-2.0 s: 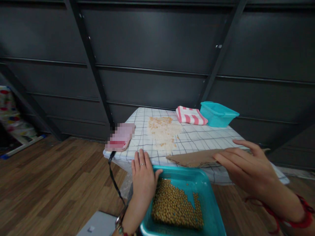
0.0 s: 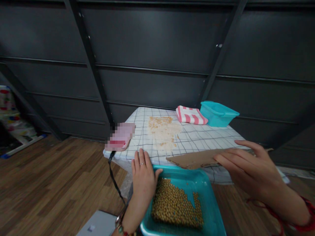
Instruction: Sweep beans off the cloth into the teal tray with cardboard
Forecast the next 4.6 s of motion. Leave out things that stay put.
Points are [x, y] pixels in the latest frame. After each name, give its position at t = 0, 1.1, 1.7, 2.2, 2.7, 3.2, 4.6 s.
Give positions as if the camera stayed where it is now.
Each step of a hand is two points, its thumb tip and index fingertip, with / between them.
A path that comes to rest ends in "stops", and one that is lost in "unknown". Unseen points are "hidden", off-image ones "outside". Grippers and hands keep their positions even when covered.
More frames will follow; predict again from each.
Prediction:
brown cardboard strip: [209, 159] [212, 135] [213, 138] [212, 138] [210, 141] [211, 144] [212, 146]
right hand: [231, 159]/[215, 161] [219, 132]/[211, 131] [221, 136]/[211, 136] [222, 136]/[212, 136] [223, 140]/[211, 140] [225, 142]/[212, 143] [227, 147]/[214, 148]

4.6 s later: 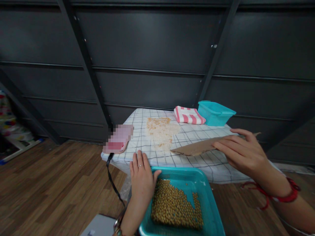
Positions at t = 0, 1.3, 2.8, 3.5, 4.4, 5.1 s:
brown cardboard strip: [209, 145] [216, 149] [219, 156] [213, 166] [206, 135] [206, 134]
right hand: [225, 146]/[211, 147] [237, 148]/[223, 149] [239, 155]/[222, 156] [236, 167]/[222, 171] [212, 133]/[202, 133] [213, 132]/[203, 132]

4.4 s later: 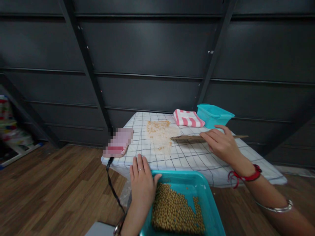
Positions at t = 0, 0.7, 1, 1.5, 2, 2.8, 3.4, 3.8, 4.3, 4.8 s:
brown cardboard strip: [203, 138] [204, 137] [204, 140] [209, 143] [210, 150] [212, 148] [214, 153] [214, 145] [214, 151] [213, 159]
right hand: [209, 136]/[200, 136] [210, 135]/[201, 135] [209, 138]/[200, 138] [219, 142]/[208, 141] [223, 148]/[211, 148] [229, 147]/[214, 147] [232, 153]/[215, 153] [223, 145]/[210, 145] [229, 150]/[215, 151] [234, 157]/[219, 159]

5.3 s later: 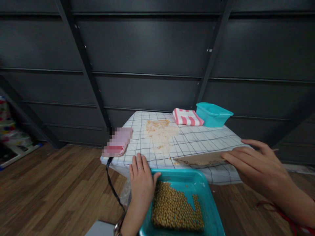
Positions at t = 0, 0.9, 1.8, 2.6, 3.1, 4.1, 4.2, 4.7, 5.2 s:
brown cardboard strip: [215, 159] [213, 160] [213, 166] [208, 150] [198, 148] [194, 145] [191, 141] [194, 148] [197, 149]
right hand: [238, 157]/[223, 159] [236, 161]/[220, 162] [235, 174]/[219, 176] [219, 151]/[209, 151] [206, 151]/[198, 151] [202, 144]/[193, 145] [198, 141]/[191, 141] [204, 147]/[194, 148] [207, 148]/[197, 150]

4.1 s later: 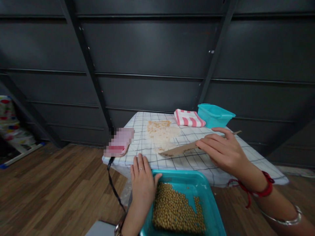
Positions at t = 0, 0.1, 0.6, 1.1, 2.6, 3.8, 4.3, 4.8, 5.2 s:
brown cardboard strip: [195, 146] [193, 141] [196, 148] [198, 150] [208, 159] [205, 156] [200, 157] [198, 162] [199, 160]
right hand: [204, 145]/[194, 146] [200, 142]/[193, 142] [206, 148]/[196, 148] [209, 149]/[199, 151] [229, 158]/[214, 160] [223, 156]/[210, 158] [210, 159]/[201, 161] [214, 168]/[200, 167] [214, 167]/[200, 164]

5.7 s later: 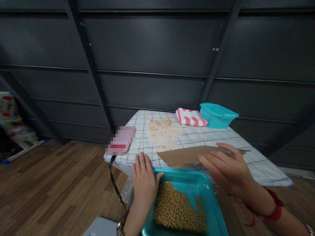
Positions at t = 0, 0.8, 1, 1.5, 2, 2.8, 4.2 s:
brown cardboard strip: [198, 156] [181, 137] [185, 137] [175, 148] [171, 135] [178, 131] [180, 135]
right hand: [208, 163]/[197, 160] [177, 140]/[173, 140] [184, 138]/[179, 137] [174, 155]/[169, 152] [163, 136]/[163, 137] [175, 127]/[171, 128] [177, 133]/[173, 134]

